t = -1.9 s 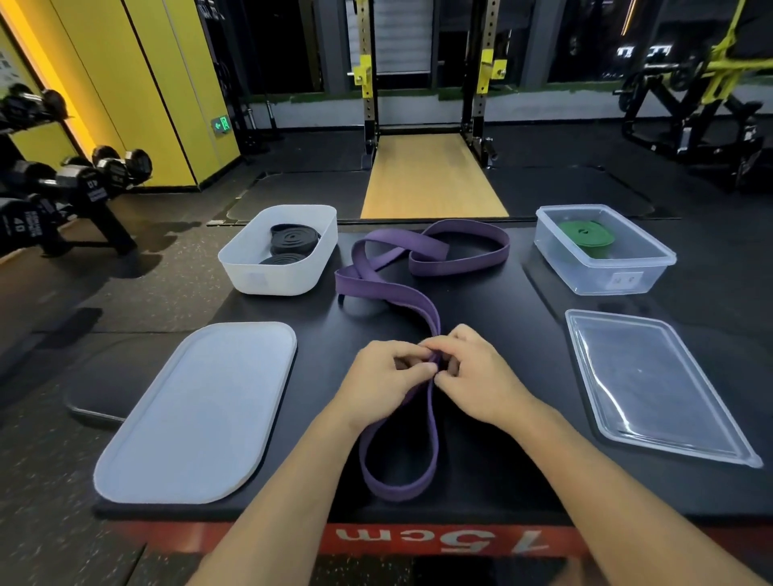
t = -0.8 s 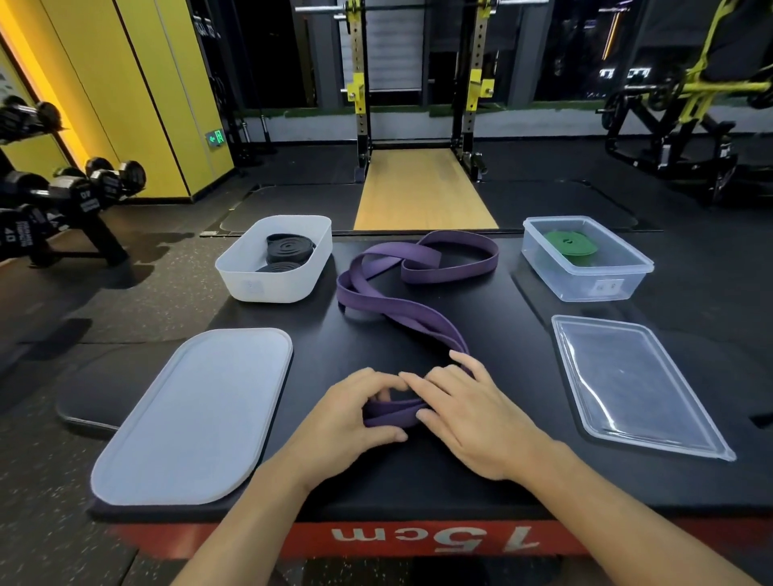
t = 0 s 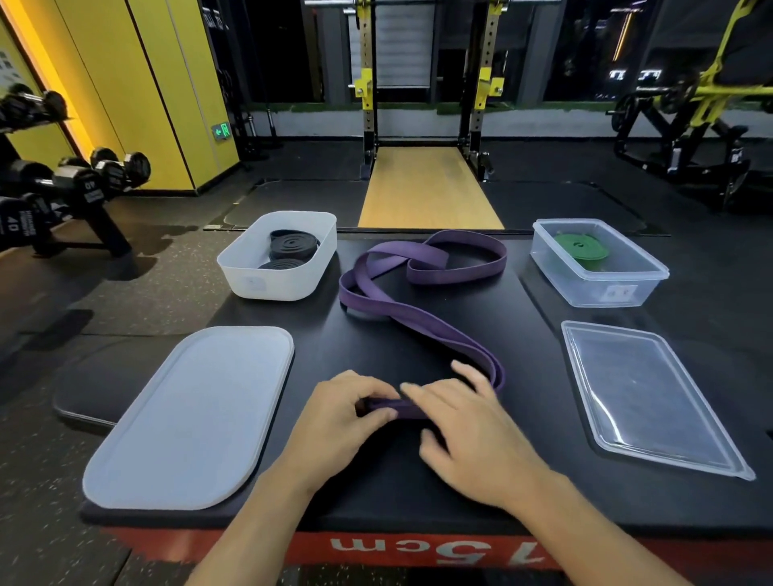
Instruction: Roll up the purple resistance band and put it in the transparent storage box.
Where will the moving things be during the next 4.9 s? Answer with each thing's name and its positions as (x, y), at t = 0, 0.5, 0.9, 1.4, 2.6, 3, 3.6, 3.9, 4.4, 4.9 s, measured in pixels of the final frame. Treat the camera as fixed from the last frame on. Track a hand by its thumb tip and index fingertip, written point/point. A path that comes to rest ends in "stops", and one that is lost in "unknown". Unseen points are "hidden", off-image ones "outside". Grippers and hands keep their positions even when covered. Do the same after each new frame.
left hand: (392, 412)/(400, 398) (386, 422)/(398, 403) (378, 412)/(398, 400) (395, 414)/(396, 406) (404, 433)/(409, 415) (407, 438)/(402, 411) (406, 438)/(413, 422) (399, 438)/(411, 414) (392, 417)/(395, 399) (399, 409)/(384, 394)
right hand: (428, 430)/(408, 390) (429, 415)/(410, 404) (417, 426)/(398, 420) (414, 425)/(390, 421) (418, 429)/(407, 414) (420, 427)/(415, 404) (417, 436)/(411, 421) (409, 437)/(406, 419) (402, 443)/(410, 400) (382, 439)/(386, 397)

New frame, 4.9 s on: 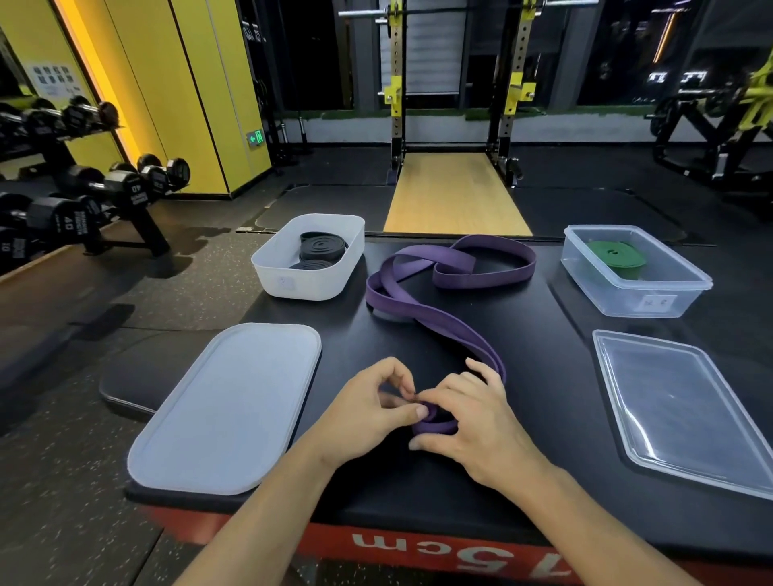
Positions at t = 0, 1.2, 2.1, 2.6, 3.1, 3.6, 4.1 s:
purple resistance band: (443, 324) (443, 324) (443, 325) (442, 326) (437, 339) stops
left hand: (424, 410)/(409, 394) (435, 418)/(428, 389) (438, 425)/(424, 350) (431, 403)/(429, 394) (431, 416)/(433, 408) (438, 421)/(418, 375) (433, 408)/(422, 407)
right hand: (406, 437)/(410, 397) (417, 443)/(448, 424) (439, 432)/(403, 398) (426, 442)/(441, 409) (424, 448)/(449, 419) (439, 436)/(420, 384) (425, 446)/(427, 410)

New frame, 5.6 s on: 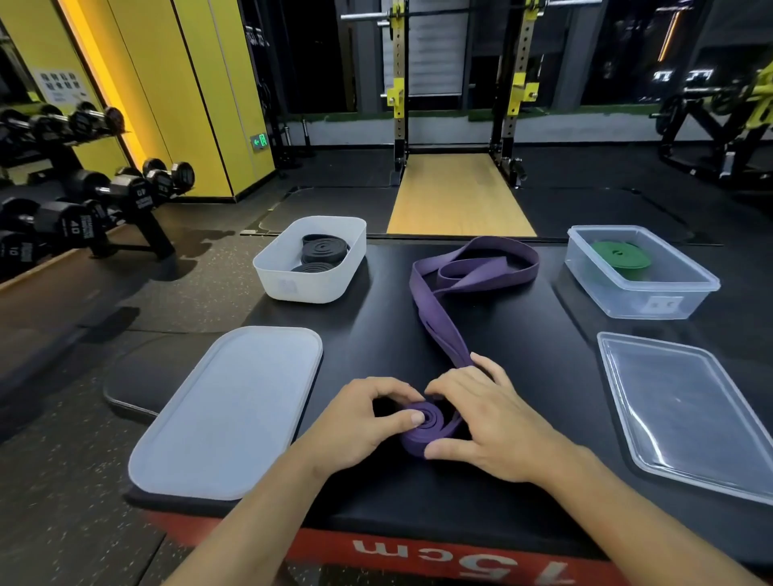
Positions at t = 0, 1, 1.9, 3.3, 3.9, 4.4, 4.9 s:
purple resistance band: (452, 341) (451, 346) (456, 342) (473, 354) (460, 359) (466, 355) (456, 344)
left hand: (417, 416)/(421, 402) (429, 425)/(418, 380) (426, 427)/(412, 354) (420, 423)/(420, 400) (421, 422)/(421, 400) (422, 422)/(422, 400) (423, 425)/(413, 382)
right hand: (419, 446)/(427, 398) (415, 457)/(431, 410) (423, 463)/(406, 402) (492, 431)/(476, 403) (486, 413)/(476, 406) (472, 442)/(467, 422) (456, 426)/(421, 379)

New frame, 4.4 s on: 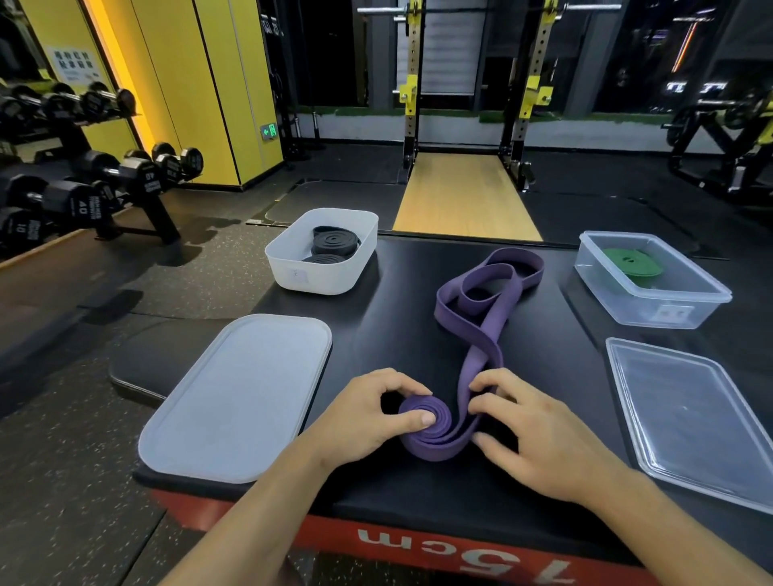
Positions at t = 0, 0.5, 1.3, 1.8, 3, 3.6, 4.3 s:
purple resistance band: (477, 353) (468, 341) (475, 343) (487, 349) (482, 370) (482, 362) (477, 368)
left hand: (431, 417)/(432, 395) (431, 420)/(423, 377) (432, 401)/(426, 391) (425, 403)/(427, 389) (425, 403)/(430, 382) (440, 416)/(434, 384) (401, 430)/(441, 396)
right hand: (480, 439)/(475, 419) (463, 423)/(431, 374) (422, 436)/(471, 401) (469, 423)/(467, 401) (496, 410)/(501, 409) (473, 398)/(473, 398) (431, 432)/(449, 406)

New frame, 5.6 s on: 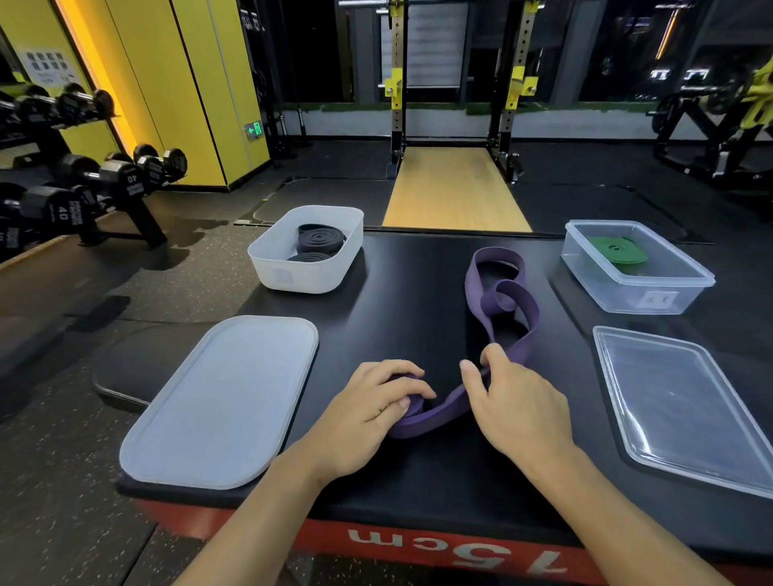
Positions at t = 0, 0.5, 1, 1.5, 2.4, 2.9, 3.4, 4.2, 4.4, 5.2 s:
purple resistance band: (472, 369) (469, 361) (468, 360) (487, 361) (482, 360) (474, 360) (467, 359) (457, 366) (455, 365) (449, 375)
left hand: (404, 395)/(435, 397) (403, 396)/(433, 398) (403, 393)/(433, 396) (402, 395)/(432, 396) (401, 393)/(430, 394) (397, 401)/(426, 385) (423, 435)/(407, 350) (405, 441)/(412, 346) (395, 418)/(406, 356) (412, 403)/(415, 377)
right hand: (471, 360)/(484, 368) (501, 371)/(490, 333) (503, 355)/(481, 341) (516, 362)/(560, 356) (429, 447)/(435, 423) (438, 410)/(444, 399) (430, 410)/(407, 376) (408, 441)/(394, 359) (398, 444)/(422, 380) (444, 399)/(436, 374)

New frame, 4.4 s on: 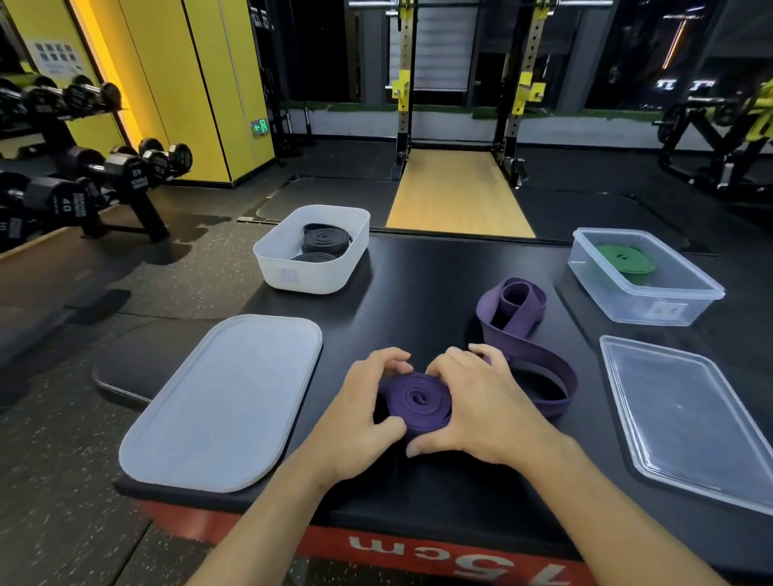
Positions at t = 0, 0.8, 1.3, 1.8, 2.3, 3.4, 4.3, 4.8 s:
purple resistance band: (463, 372) (456, 382) (453, 385) (450, 381) (449, 374) (454, 387) (439, 395) (435, 400)
left hand: (400, 424)/(413, 362) (418, 410)/(421, 383) (425, 447)/(426, 398) (396, 408)/(411, 354) (418, 401)/(410, 372) (442, 440)/(425, 387) (419, 410)/(417, 374) (415, 406)/(418, 357)
right hand: (404, 451)/(428, 386) (449, 406)/(442, 380) (441, 424)/(421, 365) (393, 459)/(392, 368) (387, 423)/(426, 381) (443, 418)/(430, 366) (438, 426)/(413, 351) (407, 458)/(431, 389)

